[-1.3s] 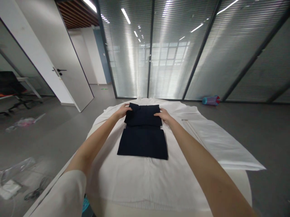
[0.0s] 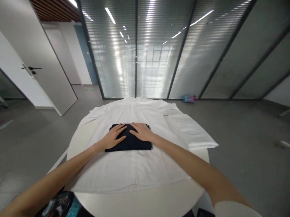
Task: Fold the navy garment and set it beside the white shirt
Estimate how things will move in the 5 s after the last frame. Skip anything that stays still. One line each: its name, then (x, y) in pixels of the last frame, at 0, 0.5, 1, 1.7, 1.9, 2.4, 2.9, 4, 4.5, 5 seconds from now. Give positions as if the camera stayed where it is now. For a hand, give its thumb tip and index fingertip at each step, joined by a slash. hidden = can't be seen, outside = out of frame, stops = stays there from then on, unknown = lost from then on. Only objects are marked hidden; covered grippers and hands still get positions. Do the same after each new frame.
navy garment: (129, 137) (131, 136) (152, 123) (194, 129) (195, 130) (196, 130) (192, 129) stops
white button-up shirt: (134, 153) (134, 153) (134, 153) (134, 153) (134, 153) (134, 153) (134, 153) (132, 143) (131, 140) (131, 138)
left hand: (125, 137)/(127, 128) (115, 148)/(122, 145) (130, 117)/(135, 117) (174, 122)/(179, 121) (188, 118)/(189, 115) (187, 128)/(187, 121) (122, 113)/(123, 112) unknown
right hand: (130, 131)/(130, 124) (137, 128)/(141, 126) (160, 117)/(161, 116) (208, 131)/(210, 128) (198, 119)/(195, 114) (190, 123)/(190, 118) (189, 121)/(189, 117) (149, 118)/(149, 117) stops

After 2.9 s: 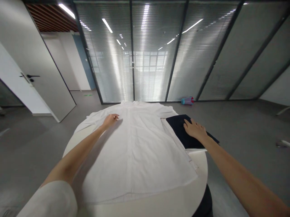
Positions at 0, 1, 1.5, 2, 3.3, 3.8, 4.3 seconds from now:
right hand: (184, 123)/(185, 120) (145, 122)/(145, 121) (145, 122)/(145, 121) (145, 122)/(145, 121) (175, 112)/(177, 113) unknown

